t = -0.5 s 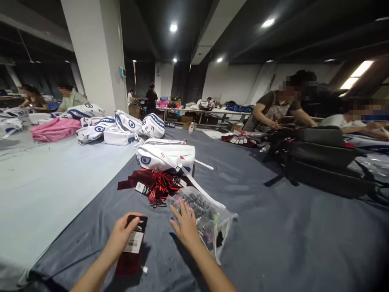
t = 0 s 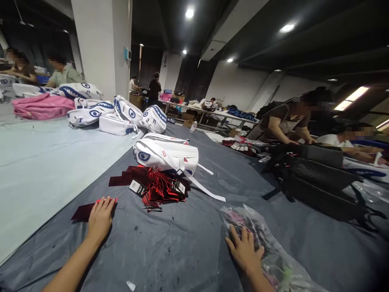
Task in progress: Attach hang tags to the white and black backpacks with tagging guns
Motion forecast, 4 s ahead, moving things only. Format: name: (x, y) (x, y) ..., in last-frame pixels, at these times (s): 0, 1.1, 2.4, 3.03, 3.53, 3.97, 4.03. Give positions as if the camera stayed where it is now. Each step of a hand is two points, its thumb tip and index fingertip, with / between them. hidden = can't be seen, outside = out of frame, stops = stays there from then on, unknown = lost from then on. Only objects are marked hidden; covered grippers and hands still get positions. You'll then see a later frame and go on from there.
white shark-print backpack: (166, 154) (166, 154) (166, 154) (165, 153) (161, 169) (157, 186) (157, 189)
clear plastic bag: (264, 247) (344, 281) stops
large bundle of red hang tags: (155, 186) (191, 235) (257, 238) (250, 234) stops
small stack of red hang tags: (91, 212) (92, 212) (205, 218) (195, 204) stops
left hand: (107, 211)/(113, 201) (114, 212)/(118, 203) (229, 225)/(228, 211) (169, 166)/(169, 159) unknown
right hand: (228, 238)/(230, 227) (206, 220)/(204, 220) (267, 278)/(278, 264) outside outside outside outside

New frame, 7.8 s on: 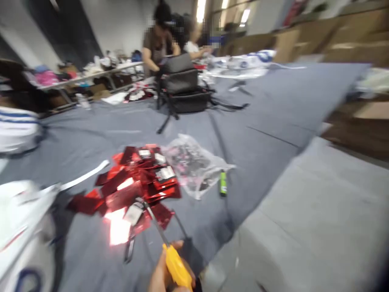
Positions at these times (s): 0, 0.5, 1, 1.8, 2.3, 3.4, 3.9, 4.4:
white shark-print backpack: (26, 235) (26, 235) (35, 267) outside outside (33, 276) outside outside

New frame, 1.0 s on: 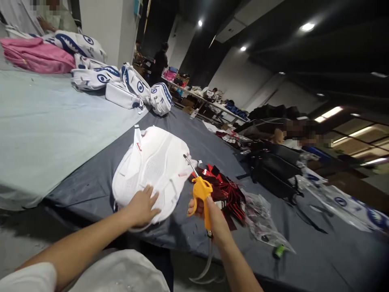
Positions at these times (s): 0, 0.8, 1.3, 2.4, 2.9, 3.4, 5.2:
white shark-print backpack: (152, 174) (151, 202) (151, 197) (149, 177) (142, 178) (141, 179) (160, 175)
yellow air gun: (202, 193) (181, 190) (193, 194) (225, 208) (196, 237) (171, 231) (192, 228)
left hand: (159, 213)/(157, 196) (124, 181)/(131, 189) (132, 180)/(136, 177) (170, 193)/(170, 185) (159, 191)/(154, 175) (137, 182)/(140, 174) (134, 173)/(149, 173)
right hand: (208, 197)/(192, 200) (181, 192)/(189, 207) (191, 197)/(202, 214) (225, 213)/(234, 229) (199, 250)/(202, 248) (173, 242)/(176, 239) (193, 238)/(196, 242)

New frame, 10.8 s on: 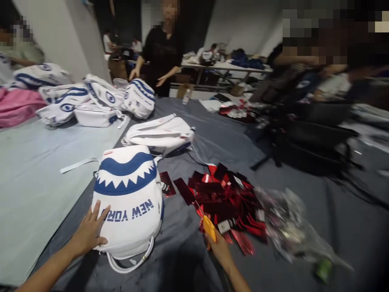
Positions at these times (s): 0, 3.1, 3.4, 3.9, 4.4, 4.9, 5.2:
white shark-print backpack: (128, 199) hidden outside (97, 273) outside outside outside
yellow air gun: (208, 227) outside stops
green pen-shaped tool: (323, 270) outside outside (142, 239) (148, 276) (159, 272) (160, 266)
right hand: (206, 231)/(205, 231) outside/(188, 282) outside (130, 254)/(133, 241) (130, 287)/(138, 277) (144, 279)/(153, 271) (145, 270)/(153, 264)

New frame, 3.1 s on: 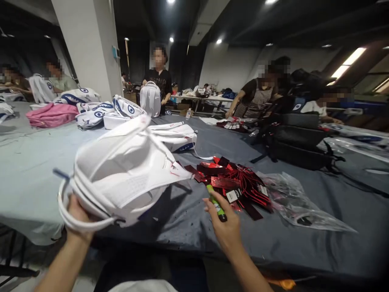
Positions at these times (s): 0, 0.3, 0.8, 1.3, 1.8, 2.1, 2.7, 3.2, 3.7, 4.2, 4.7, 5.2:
white shark-print backpack: hidden (123, 204) (132, 208) (129, 219) (139, 214) (142, 210) (137, 203) (135, 198) (135, 195) (136, 197) (135, 200) (133, 207)
green pen-shaped tool: (216, 204) (162, 193) (167, 185) (177, 198) (184, 202) (184, 200) (181, 207) (183, 205) (181, 201) (181, 199) (177, 199) (176, 220)
right hand: (208, 202)/(209, 192) (158, 198)/(152, 188) (161, 190)/(162, 182) (166, 198)/(172, 190) (174, 201)/(181, 196) (173, 200)/(179, 195) (173, 204)/(175, 200) (170, 198)/(172, 202) (168, 196)/(171, 200) (168, 195)/(171, 200) (167, 198)/(168, 205) (167, 212)/(165, 200)

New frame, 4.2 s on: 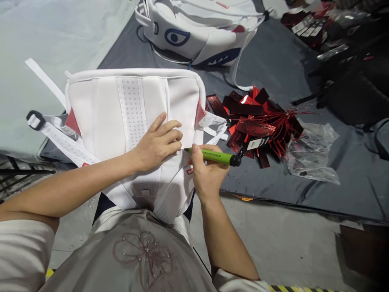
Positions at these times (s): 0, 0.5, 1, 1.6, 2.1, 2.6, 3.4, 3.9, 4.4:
white shark-print backpack: (135, 140) (135, 147) (133, 159) (175, 233) (175, 208) (160, 194) (165, 187) (169, 183) (161, 183)
green pen-shaped tool: (215, 156) (210, 160) (202, 191) (220, 217) (208, 213) (213, 154) (200, 146) (201, 166) (194, 166)
left hand: (178, 148)/(176, 150) (177, 150)/(175, 150) (164, 136)/(161, 136) (186, 169)/(199, 158) (171, 156)/(208, 110) (176, 145)/(199, 112) (175, 141)/(192, 115) (175, 139)/(191, 116) (175, 135)/(191, 115)
right hand: (191, 145)/(192, 151) (190, 150)/(187, 157) (196, 180)/(196, 164) (203, 200)/(199, 191) (192, 195)/(188, 189) (191, 156)/(206, 136) (190, 148)/(199, 128) (191, 166)/(182, 158) (184, 165)/(180, 162)

